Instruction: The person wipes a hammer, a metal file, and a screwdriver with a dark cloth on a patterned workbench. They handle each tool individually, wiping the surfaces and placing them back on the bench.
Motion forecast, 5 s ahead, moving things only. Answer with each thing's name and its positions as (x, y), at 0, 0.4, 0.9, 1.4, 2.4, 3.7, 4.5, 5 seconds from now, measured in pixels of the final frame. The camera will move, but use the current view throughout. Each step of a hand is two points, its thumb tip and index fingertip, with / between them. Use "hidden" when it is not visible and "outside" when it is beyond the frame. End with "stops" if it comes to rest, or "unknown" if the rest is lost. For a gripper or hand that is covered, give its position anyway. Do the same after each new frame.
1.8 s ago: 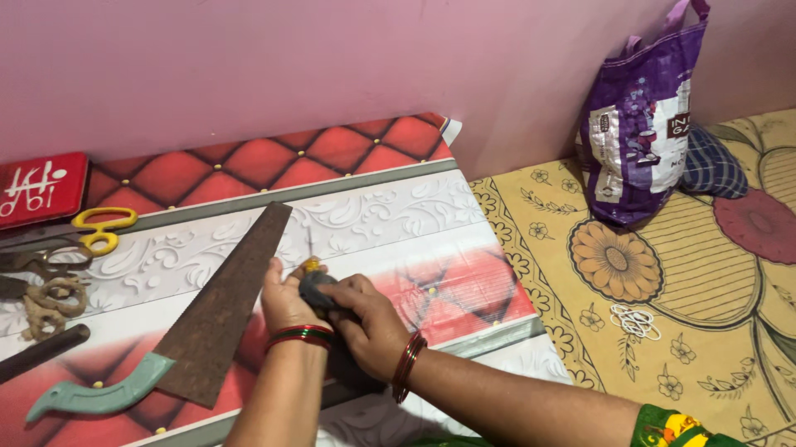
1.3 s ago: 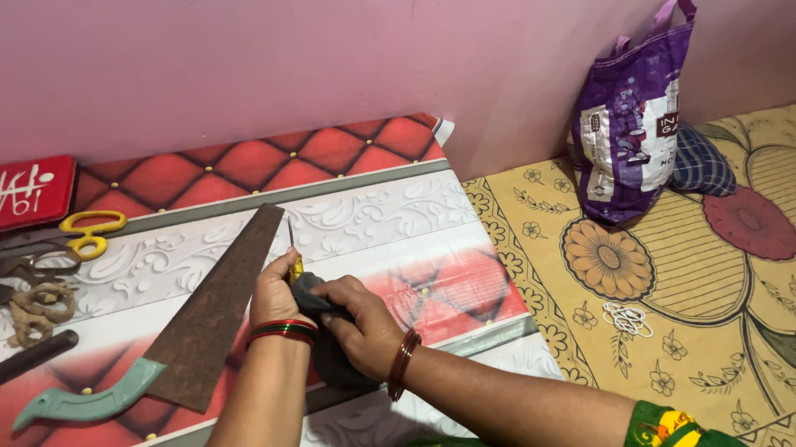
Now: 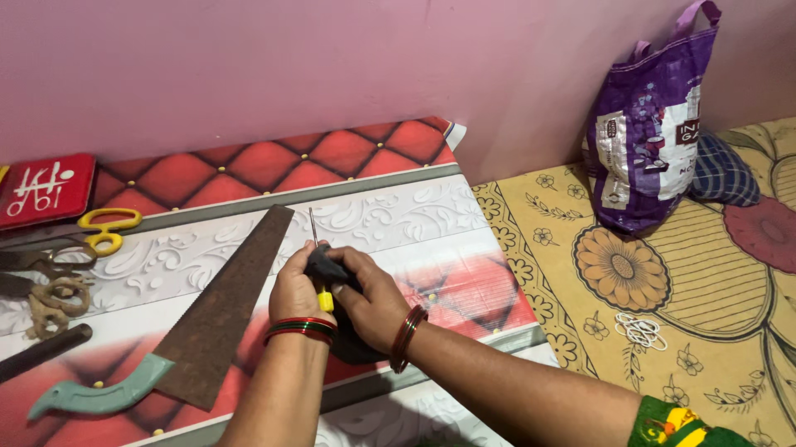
yellow-handled screwdriver: (322, 288) (313, 252) (310, 260) (306, 302) (250, 291) (257, 276) (261, 278) (256, 289)
dark cloth: (330, 273) (327, 280) (324, 294) (322, 288) (284, 315) (282, 301) (285, 307) (292, 285)
left hand: (306, 243)/(320, 244) (302, 243)/(315, 241) (298, 253)/(308, 242) (291, 260)/(309, 254) (277, 249)/(282, 262) (277, 259)/(289, 261) (281, 259)/(291, 264) (282, 264)/(290, 264)
right hand: (337, 289)/(324, 261) (336, 297)/(321, 265) (333, 311)/(313, 280) (325, 304)/(307, 273) (289, 336)/(269, 314) (288, 315)/(277, 289) (288, 319)/(280, 300) (297, 303)/(289, 272)

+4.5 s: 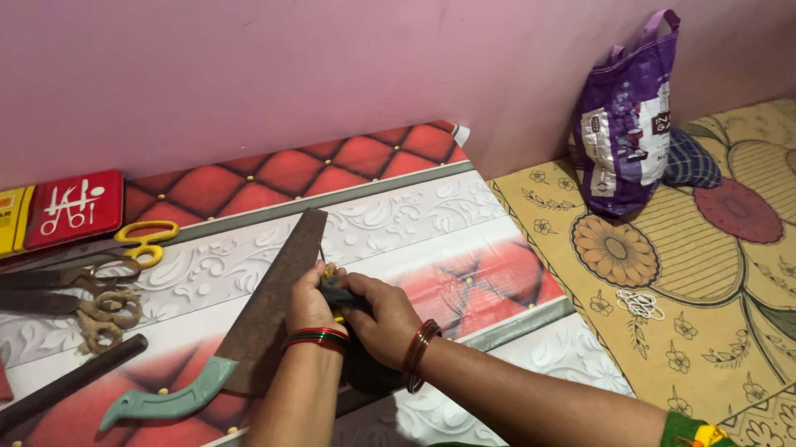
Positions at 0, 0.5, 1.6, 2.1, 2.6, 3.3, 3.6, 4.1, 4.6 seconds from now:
yellow-handled screwdriver: (328, 272) (317, 286) (383, 252) (360, 253) stops
dark cloth: (343, 300) (342, 282) (393, 318) (318, 324) (310, 334) (285, 338) (234, 399) (208, 423) (212, 431)
rusty hand saw with green handle: (267, 317) (267, 317) (267, 317) (269, 325) (286, 309) (305, 298) (304, 308) (300, 315) (316, 322)
left hand: (319, 262)/(328, 266) (316, 268)/(322, 267) (378, 261)/(368, 253) (264, 357)/(221, 335) (271, 367)/(246, 333) (226, 438)/(203, 424) (215, 436)/(202, 425) (211, 439)/(202, 430) (216, 443)/(206, 434)
right hand: (348, 311)/(337, 295) (348, 298)/(337, 270) (396, 318)/(379, 307) (312, 320)/(299, 289) (312, 337)/(295, 303) (305, 364)/(276, 338) (262, 433)/(219, 413) outside/(196, 431) outside/(209, 444)

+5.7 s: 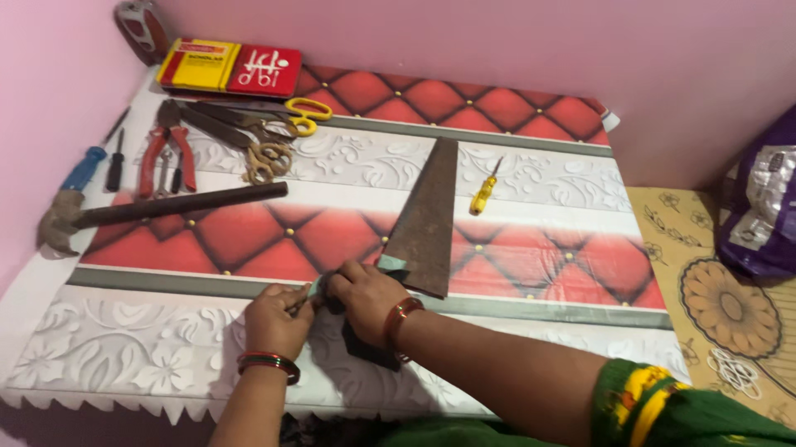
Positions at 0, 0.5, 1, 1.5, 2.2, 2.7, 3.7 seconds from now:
dark cloth: (354, 330) (380, 311) (389, 305) (395, 301) (375, 257) (374, 258) (363, 258)
rusty hand saw with green handle: (423, 238) (413, 231) (417, 232) (417, 227) (408, 227) (398, 229) (382, 247)
left hand: (313, 302)/(308, 288) (317, 303)/(306, 290) (319, 298)/(303, 291) (372, 302)/(364, 283) (359, 308)/(353, 280) (365, 308)/(349, 277) (359, 302)/(349, 277)
right hand: (351, 303)/(333, 293) (383, 281)/(360, 265) (394, 272)/(372, 255) (397, 271)/(378, 255) (391, 277)/(373, 246) (396, 271)/(371, 251) (377, 300)/(355, 264)

